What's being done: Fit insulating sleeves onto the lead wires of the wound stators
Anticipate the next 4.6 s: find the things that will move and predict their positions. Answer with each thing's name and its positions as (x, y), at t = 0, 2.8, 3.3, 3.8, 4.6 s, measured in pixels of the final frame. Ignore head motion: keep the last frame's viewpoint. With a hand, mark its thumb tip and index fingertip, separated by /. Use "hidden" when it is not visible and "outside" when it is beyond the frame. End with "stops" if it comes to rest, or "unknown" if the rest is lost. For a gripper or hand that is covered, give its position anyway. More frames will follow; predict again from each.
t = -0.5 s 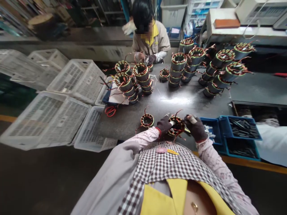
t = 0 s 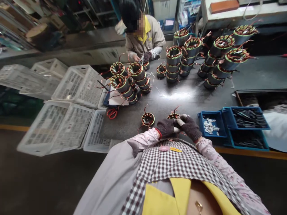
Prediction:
left hand: (179, 130)/(179, 125) (181, 131)/(180, 127) (153, 127)/(152, 119) (163, 126)/(164, 118) (174, 132)/(174, 129)
right hand: (176, 118)/(177, 119) (179, 117)/(178, 113) (194, 125)/(192, 124) (174, 122)/(172, 122) unknown

